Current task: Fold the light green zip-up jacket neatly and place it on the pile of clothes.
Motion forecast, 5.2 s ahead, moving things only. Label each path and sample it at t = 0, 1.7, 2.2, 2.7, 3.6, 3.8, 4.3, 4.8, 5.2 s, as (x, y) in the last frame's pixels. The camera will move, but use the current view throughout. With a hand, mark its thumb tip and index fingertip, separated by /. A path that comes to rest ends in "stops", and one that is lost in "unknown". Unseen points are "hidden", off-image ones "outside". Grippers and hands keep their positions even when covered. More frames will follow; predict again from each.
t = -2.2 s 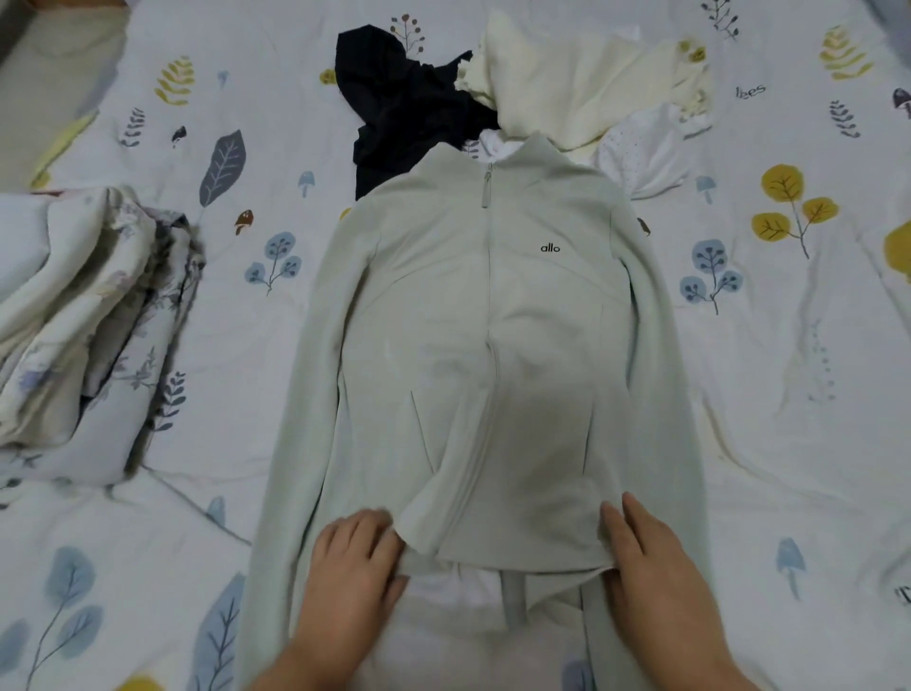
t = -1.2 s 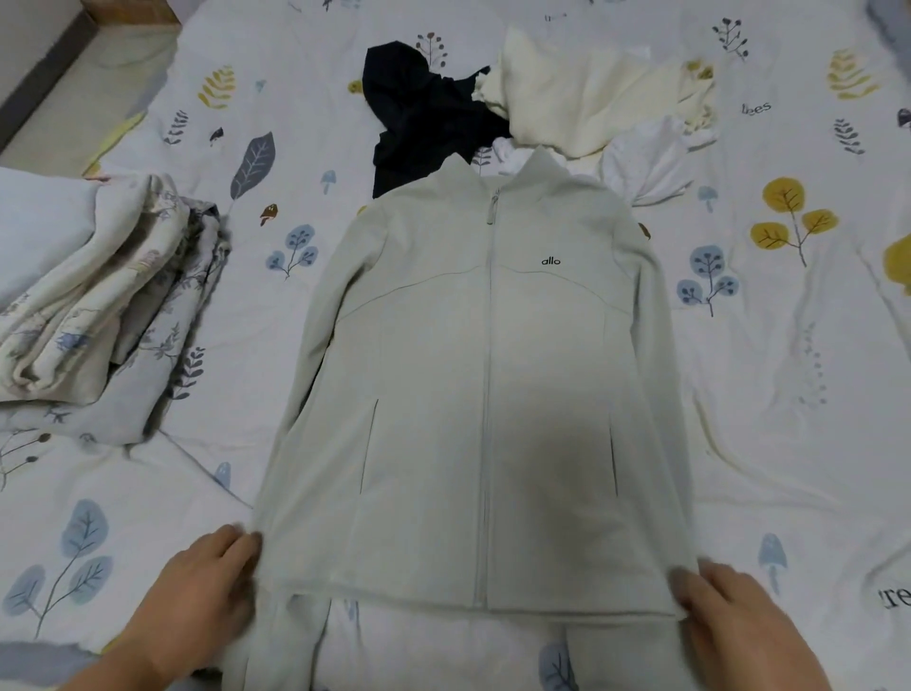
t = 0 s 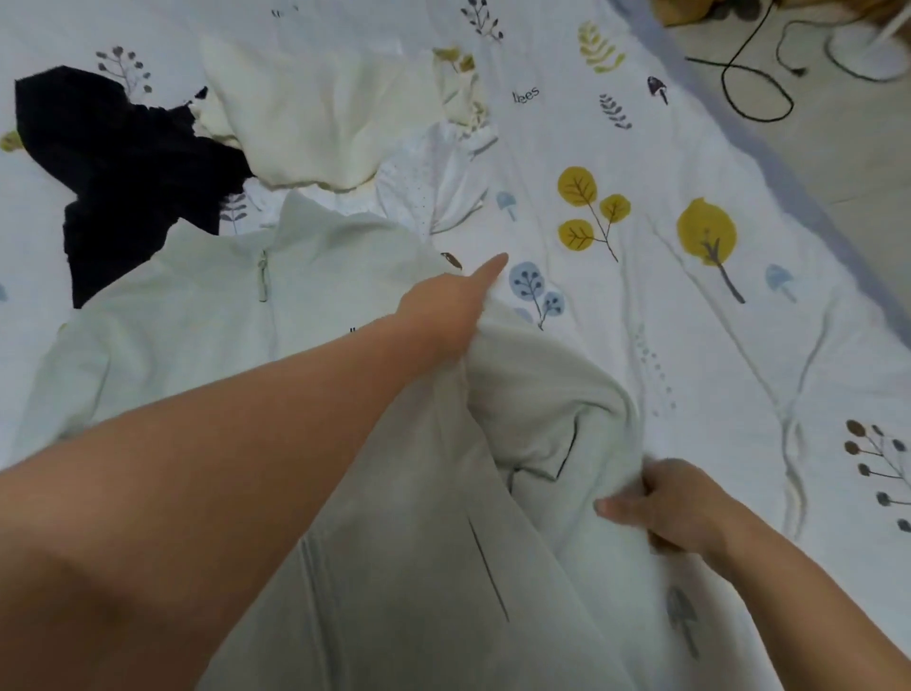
light green zip-up jacket: (356, 492) (299, 498) (275, 499) (275, 501) (285, 477) (295, 473) (276, 488) (274, 487) (214, 517)
left hand: (465, 306)/(499, 259) (344, 400)/(340, 411) (251, 580)/(254, 574) outside outside (170, 682)/outside outside/(134, 596) outside outside
right hand: (592, 509)/(614, 515) (279, 612)/(272, 544) (256, 669)/(264, 671) (403, 355)/(366, 317) (442, 251)/(443, 274) (427, 244)/(452, 265) (325, 400)/(338, 336) (194, 538)/(192, 527) outside

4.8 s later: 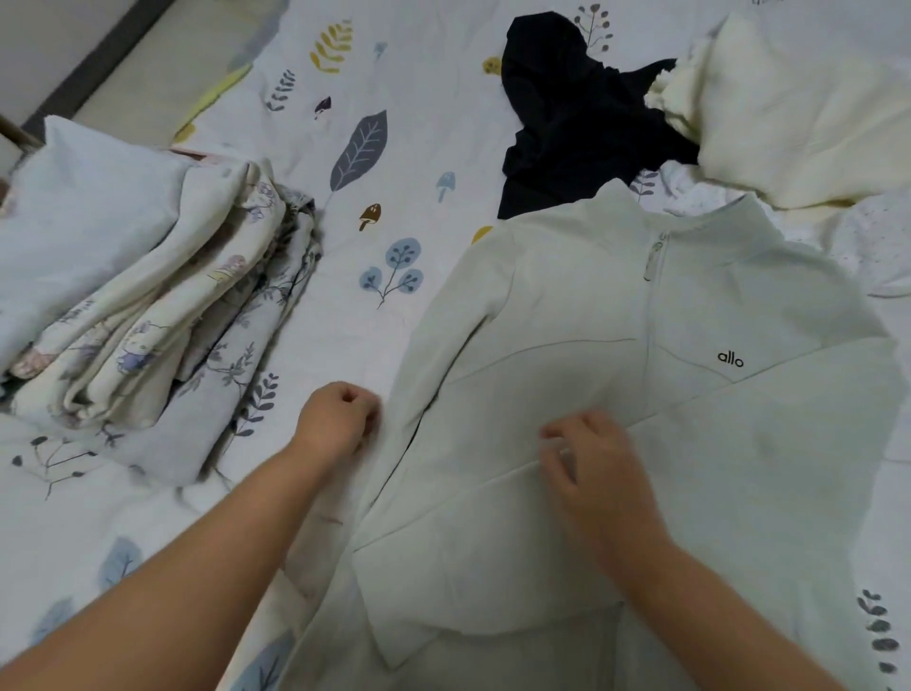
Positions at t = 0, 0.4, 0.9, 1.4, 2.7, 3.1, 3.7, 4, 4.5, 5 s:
light green zip-up jacket: (633, 456) (619, 459) (626, 463) (638, 465) (627, 455) (621, 449) (621, 445) (616, 445) (629, 452) (620, 453)
left hand: (376, 398)/(378, 407) (408, 387)/(396, 387) (495, 345)/(498, 360) (485, 488)/(475, 505) (438, 410)/(417, 398) (450, 346)/(444, 350) (503, 240)/(498, 248) (521, 266)/(522, 263) (487, 251)/(486, 247) (452, 327)/(445, 302)
right hand: (545, 452)/(543, 441) (398, 412)/(403, 439) (621, 413)/(604, 411) (579, 426)/(551, 434) (607, 497)/(628, 486) (680, 471)/(681, 478) (766, 546)/(753, 574) (704, 584)/(778, 571) outside outside

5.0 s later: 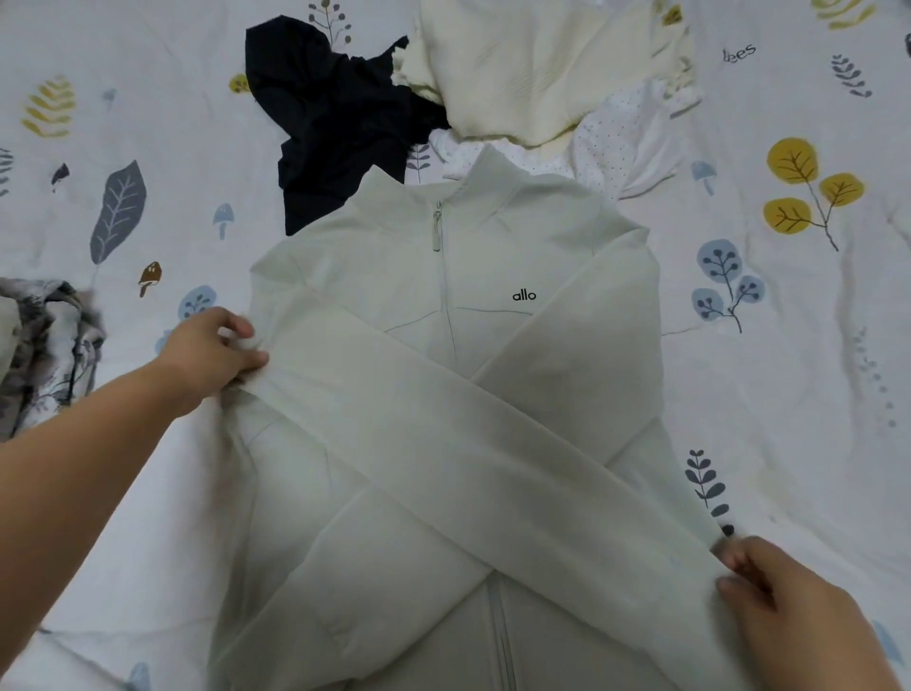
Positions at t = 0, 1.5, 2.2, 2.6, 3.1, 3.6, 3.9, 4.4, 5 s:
light green zip-up jacket: (463, 420) (460, 435) (473, 462) (468, 470) (453, 367) (451, 302) stops
left hand: (273, 361)/(256, 339) (385, 446)/(370, 380) outside outside (191, 371)/(219, 381) (243, 220)/(251, 224) (401, 262)/(376, 208) (303, 270)/(274, 246) (251, 428)/(235, 419)
right hand: (719, 593)/(714, 594) (624, 567)/(628, 486) (722, 666)/(651, 607) (725, 672)/(685, 663) (708, 337)/(705, 354) (610, 164)/(613, 171) (472, 239)/(481, 173) (548, 245)/(564, 199) (660, 370)/(667, 386)

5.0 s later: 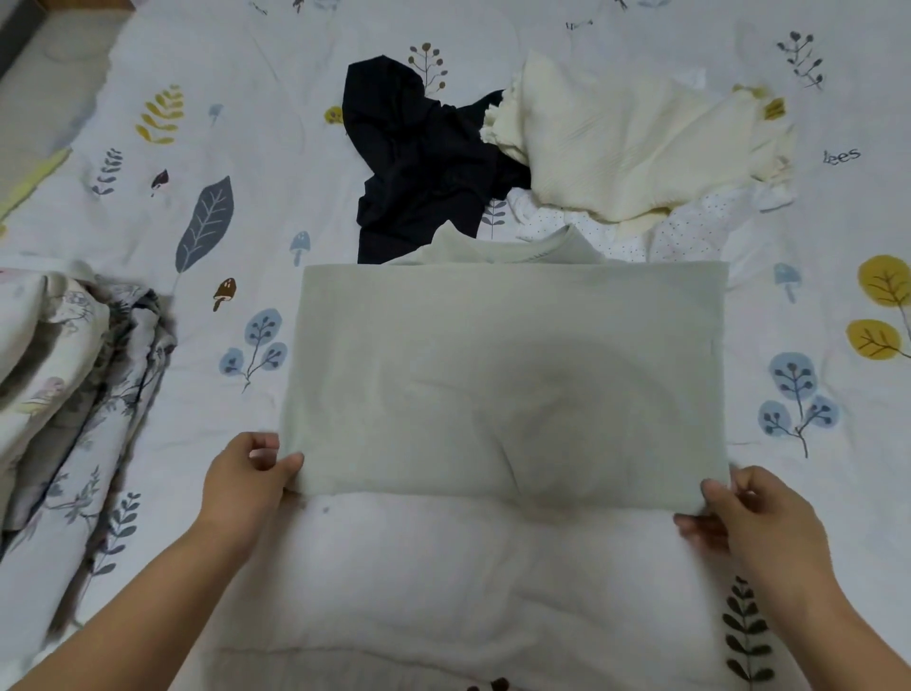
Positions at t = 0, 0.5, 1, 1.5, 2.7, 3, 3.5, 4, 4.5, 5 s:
light green zip-up jacket: (505, 378) (504, 393) (511, 388) (551, 416) (414, 372) (397, 362) (388, 367) (394, 375) (389, 374) (393, 387)
left hand: (294, 460)/(282, 450) (421, 408)/(395, 354) (440, 364)/(442, 322) (726, 320)/(658, 321) (354, 339)/(356, 320) (357, 287)/(331, 231) (330, 319)/(308, 275) (304, 472)/(267, 501) (262, 469)/(254, 495) (282, 426)/(265, 407)
right hand: (715, 486)/(721, 506) (563, 443)/(584, 379) (697, 427)/(754, 388) (674, 465)/(669, 434) (304, 468)/(298, 410) (395, 404)/(408, 344) (374, 429)/(370, 400) (440, 462)/(472, 412) (509, 514)/(498, 452) (489, 466)/(488, 414)

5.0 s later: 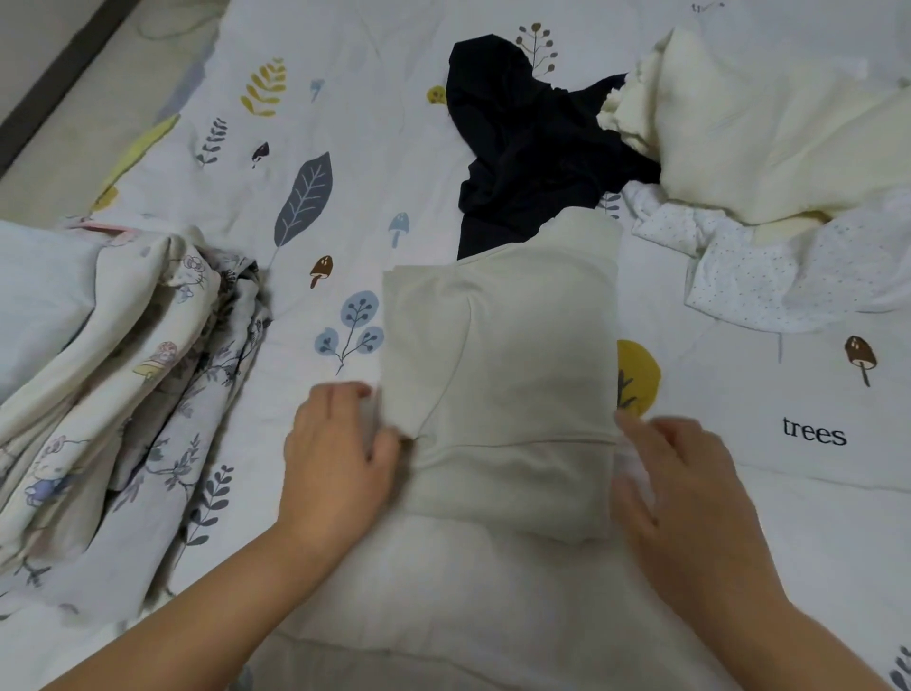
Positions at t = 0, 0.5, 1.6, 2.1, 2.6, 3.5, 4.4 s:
light green zip-up jacket: (505, 385) (500, 383) (504, 382) (503, 434) (120, 570) outside (109, 373)
left hand: (392, 415)/(369, 393) (461, 367)/(431, 299) (444, 354)/(429, 324) (396, 384)/(379, 306) unknown
right hand: (615, 483)/(614, 425) (562, 333)/(585, 276) (559, 375)/(577, 354) (612, 401)/(615, 356) unknown

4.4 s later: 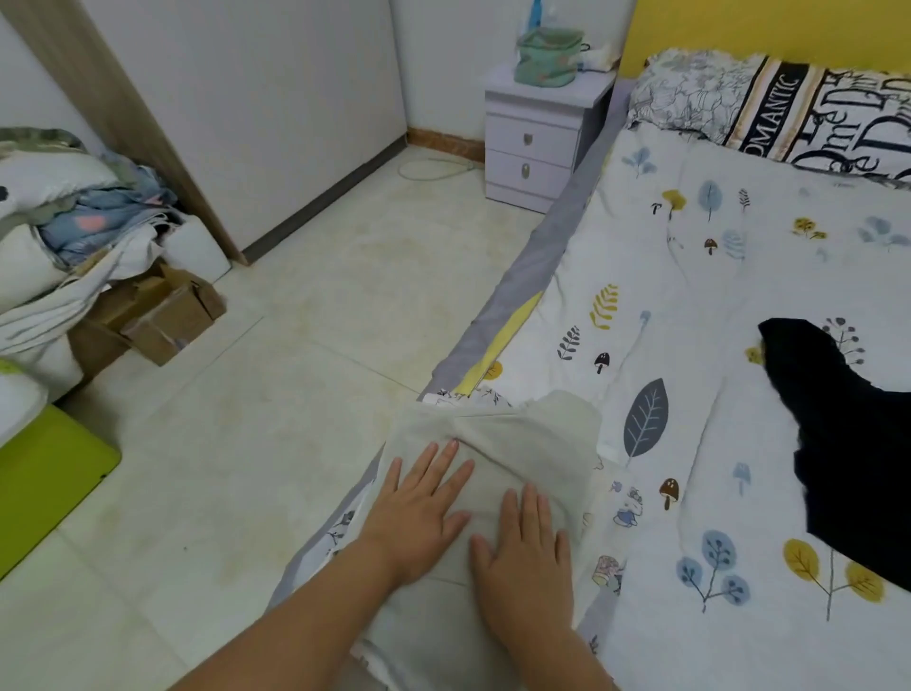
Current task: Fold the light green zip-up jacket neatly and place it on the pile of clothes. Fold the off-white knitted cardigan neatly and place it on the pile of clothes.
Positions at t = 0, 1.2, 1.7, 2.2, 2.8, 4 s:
light green zip-up jacket: (477, 520) (477, 420) (477, 420) (477, 420) hidden hidden

